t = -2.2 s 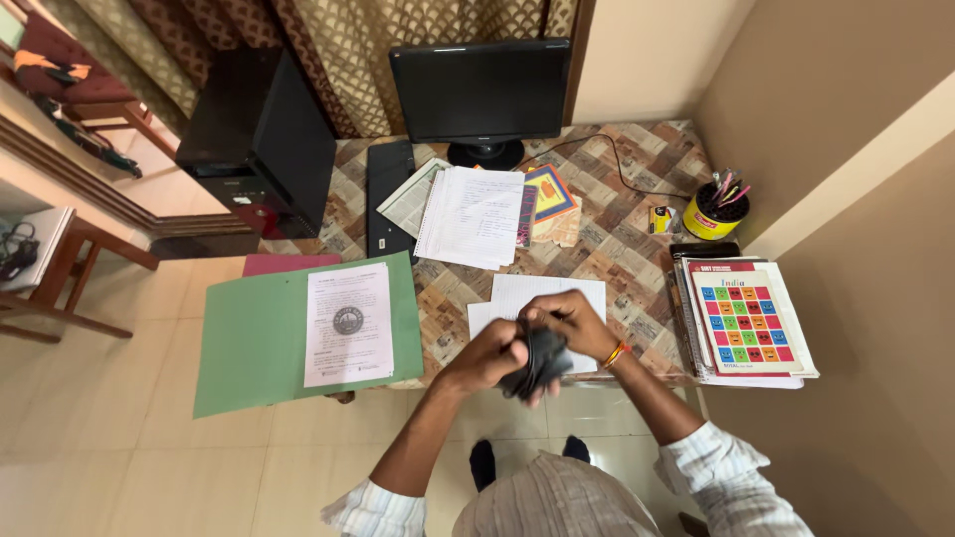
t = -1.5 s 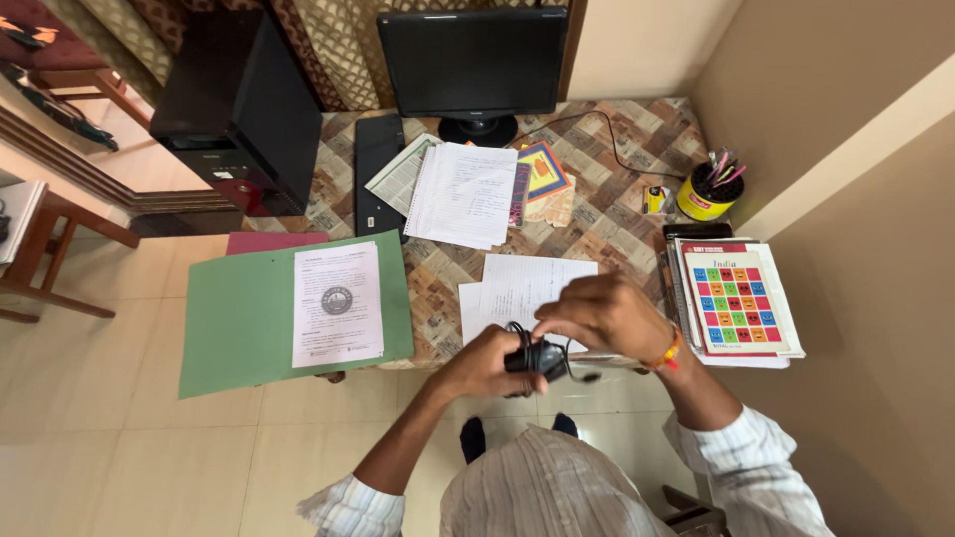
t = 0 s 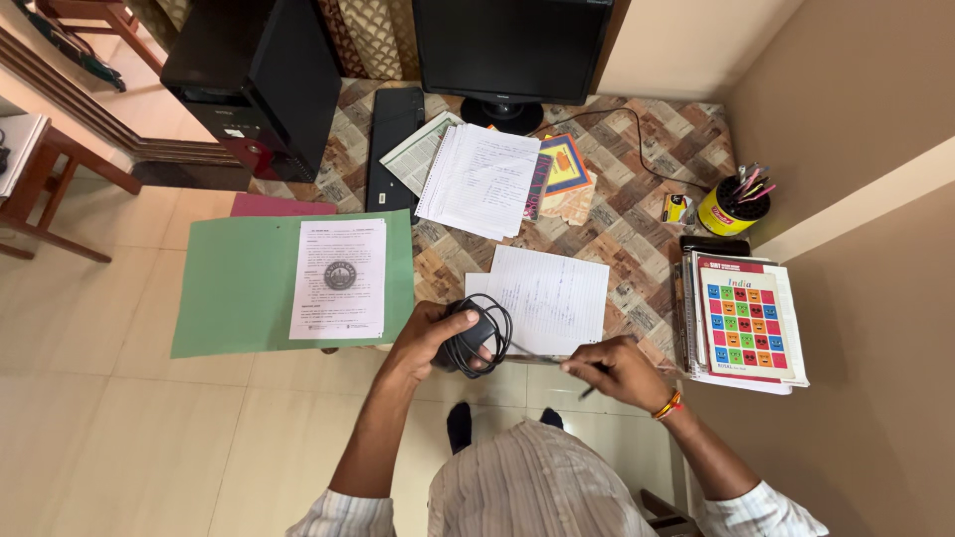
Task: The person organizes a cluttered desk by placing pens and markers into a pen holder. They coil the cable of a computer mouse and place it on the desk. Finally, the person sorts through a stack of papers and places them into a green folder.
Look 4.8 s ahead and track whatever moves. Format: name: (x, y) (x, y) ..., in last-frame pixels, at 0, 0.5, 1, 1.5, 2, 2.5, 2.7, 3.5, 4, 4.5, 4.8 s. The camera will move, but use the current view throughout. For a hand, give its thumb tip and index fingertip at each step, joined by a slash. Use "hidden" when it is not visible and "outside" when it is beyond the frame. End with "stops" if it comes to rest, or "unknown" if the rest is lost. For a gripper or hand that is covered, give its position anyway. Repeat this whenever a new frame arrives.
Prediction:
black wired computer mouse: (467, 334) (453, 326) (472, 327) (558, 359) (524, 338) (487, 300) (492, 302) (525, 315) (450, 311) (428, 333) (423, 339)
left hand: (473, 315)/(479, 327) (452, 312)/(457, 308) (483, 343)/(466, 308) (563, 395)/(538, 335) (537, 364)/(499, 312) (500, 316)/(469, 276) (505, 319)/(475, 277) (523, 343)/(498, 294) (463, 335)/(422, 299) (442, 358)/(400, 321) (442, 367)/(399, 329)
right hand: (567, 370)/(566, 368) (559, 369)/(562, 368) (567, 418)/(566, 403) (523, 310)/(527, 298) (544, 351)/(547, 336) (545, 378)/(549, 387) (559, 390)/(557, 371) (553, 335)/(548, 291) (515, 395)/(500, 350) (516, 348)/(515, 321) (518, 332)/(492, 322)

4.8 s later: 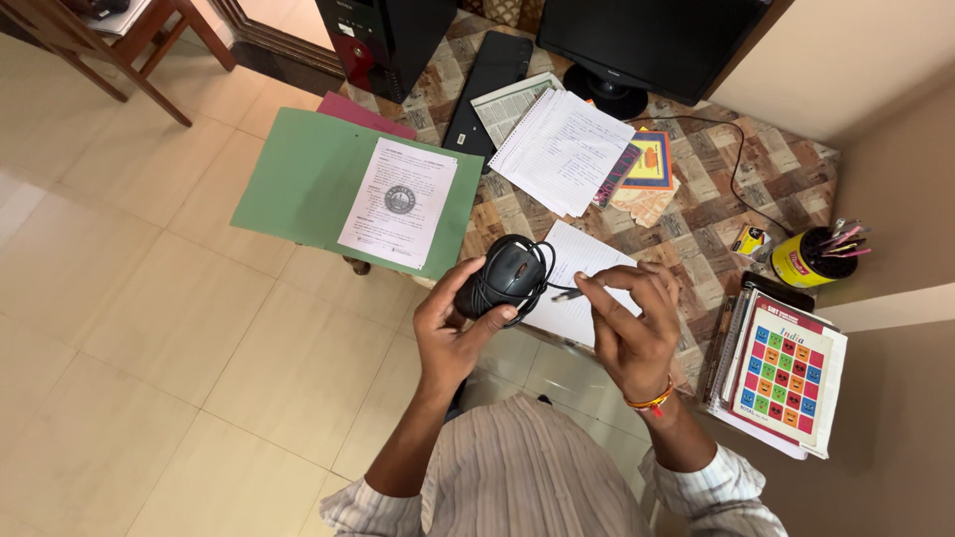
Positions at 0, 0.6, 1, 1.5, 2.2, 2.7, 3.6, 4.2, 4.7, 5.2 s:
black wired computer mouse: (504, 276) (519, 280) (529, 281) (539, 284) (553, 285) (554, 283) (542, 286) (538, 288) (519, 281) (540, 291)
left hand: (511, 309)/(482, 260) (527, 314)/(500, 259) (539, 312)/(512, 260) (538, 314)/(517, 261) (553, 300)/(532, 260) (544, 287)/(529, 260) (561, 313)/(535, 265) (563, 310)/(534, 266) (539, 298)/(512, 260) (563, 316)/(534, 270)
right hand: (597, 301)/(581, 280) (584, 295)/(566, 287) (563, 301)/(563, 303) (573, 310)/(577, 296) (577, 316)/(583, 280) (561, 333)/(583, 276) (552, 343)/(583, 289) (534, 364)/(548, 323) (532, 376)/(533, 354) (542, 377)/(541, 355)

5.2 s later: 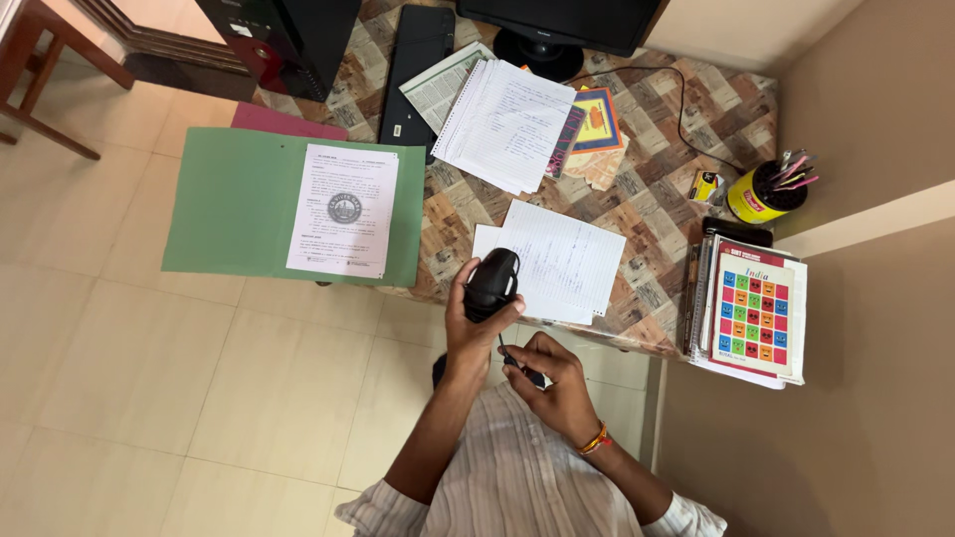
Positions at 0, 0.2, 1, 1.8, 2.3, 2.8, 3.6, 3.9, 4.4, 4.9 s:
black wired computer mouse: (491, 283) (499, 284) (516, 308) (522, 320) (534, 310) (542, 312) (561, 325) (562, 324) (566, 314) (559, 322)
left hand: (518, 305)/(482, 261) (523, 310)/(492, 261) (529, 325)/(513, 280) (527, 316)/(523, 291) (541, 315)/(541, 296) (566, 345)/(552, 284) (535, 325)/(535, 306) (535, 333)/(533, 317) (522, 336)/(521, 341) (505, 323)/(508, 315)
right hand: (508, 371)/(503, 349) (502, 374)/(500, 352) (528, 342)/(540, 283) (540, 345)/(541, 300) (536, 337)/(547, 288) (540, 331)/(550, 291) (560, 334)/(577, 298) (564, 329)/(581, 294) (570, 320)/(585, 287) (561, 329)/(584, 298)

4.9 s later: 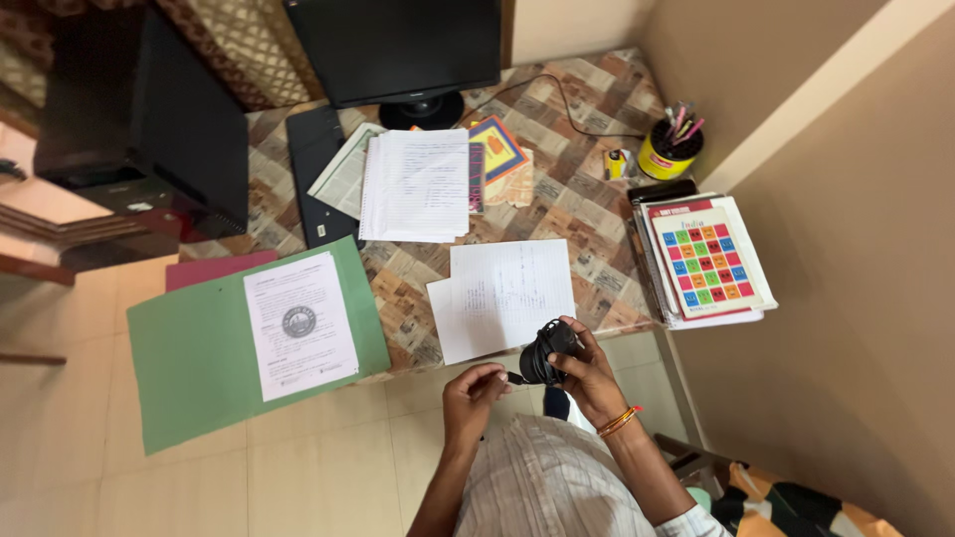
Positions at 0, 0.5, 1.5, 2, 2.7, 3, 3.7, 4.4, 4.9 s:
black wired computer mouse: (549, 352) (542, 368) (572, 371) (643, 306) (610, 261) (608, 259) (619, 252) stops
handwritten lined sheet with perforated edge: (512, 291) (512, 291) (512, 291) (512, 291) (512, 291) (512, 291) (512, 291) (527, 275) (523, 279)
left hand: (503, 376)/(502, 367) (504, 373)/(504, 361) (535, 363)/(541, 357) (554, 344)/(559, 335) (555, 328)/(556, 320) (554, 334)/(552, 319) (563, 327)/(564, 320) (529, 348)/(511, 332) (535, 337)/(511, 315)
right hand: (553, 359)/(561, 319) (543, 373)/(560, 335) (557, 382)/(584, 344) (626, 324)/(645, 280) (618, 286)/(600, 243) (614, 285)/(604, 236) (628, 276)/(615, 238) (573, 278)/(559, 243) (557, 275)/(548, 237)

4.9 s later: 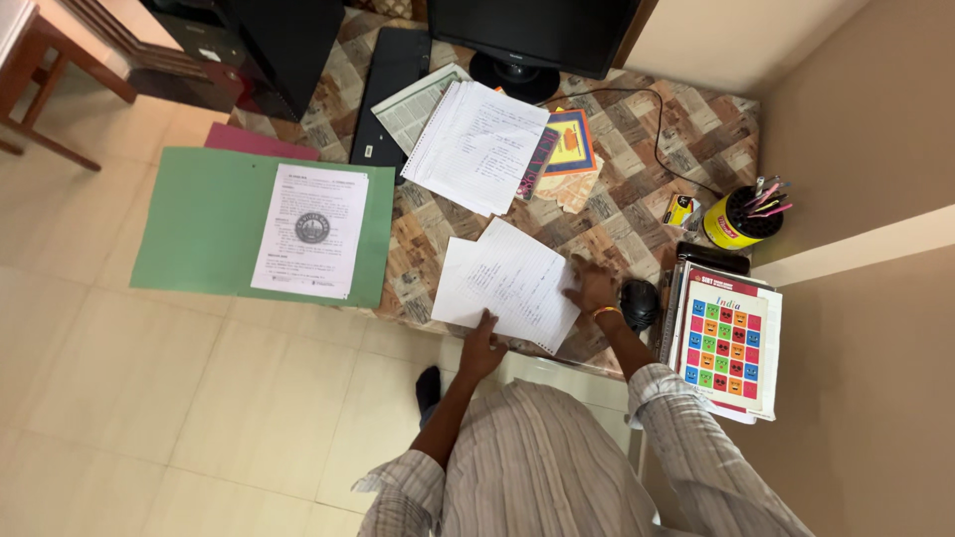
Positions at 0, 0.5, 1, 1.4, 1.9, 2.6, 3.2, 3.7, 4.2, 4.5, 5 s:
handwritten lined sheet with perforated edge: (524, 285) (525, 289) (516, 286) (540, 319) (567, 397) (369, 445) (204, 431) (244, 285) (272, 223) (285, 219) (286, 217)
left hand: (510, 342)/(498, 311) (511, 348)/(500, 314) (509, 352)/(499, 314) (505, 348)/(502, 315) (503, 362)/(502, 348) (346, 396)/(357, 381) (196, 389)/(217, 379) (233, 293)/(228, 282) (249, 270)/(248, 261) (260, 264)/(257, 254) (247, 256)/(244, 247)
right hand: (560, 294)/(571, 254) (556, 299)/(567, 278) (553, 311)/(566, 279) (569, 341)/(578, 329) (582, 375)/(585, 358) (456, 455)/(451, 425) (349, 417)/(350, 413) (344, 316)/(345, 313) (343, 268)/(343, 264) (343, 263)/(347, 260) (340, 264)/(350, 250)

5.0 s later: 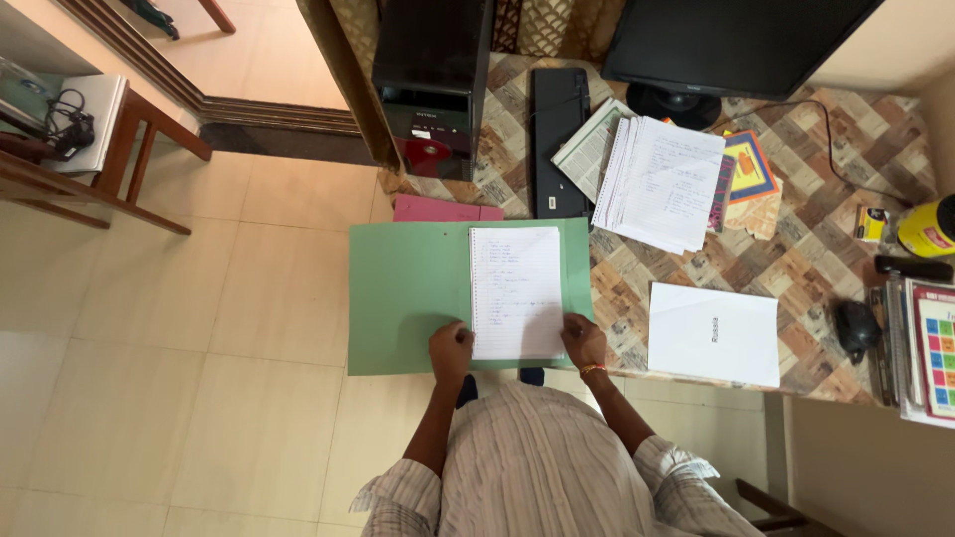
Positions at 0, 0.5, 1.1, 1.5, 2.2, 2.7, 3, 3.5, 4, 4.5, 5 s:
white sheet printed "Russia": (713, 331) (713, 331) (713, 331) (692, 324) (709, 299) (648, 319) (607, 316) (538, 341) (548, 307) (550, 351) (534, 308)
left hand: (470, 332)/(463, 323) (468, 323)/(467, 315) (568, 329)/(569, 313) (651, 345)/(641, 323) (646, 352)/(643, 347) (575, 348)/(584, 329) (562, 350)/(558, 332) (537, 339)/(550, 330) (491, 330)/(462, 296) (486, 342)/(514, 314) (503, 319)/(499, 323)
right hand: (561, 327)/(565, 312) (566, 337)/(572, 320) (680, 356)/(702, 344) (735, 365)/(775, 344) (773, 340)/(770, 318) (737, 322)/(721, 317) (668, 317)/(664, 303) (579, 336)/(577, 303) (574, 313)/(583, 313) (568, 331)/(565, 316) (574, 314)/(578, 302)

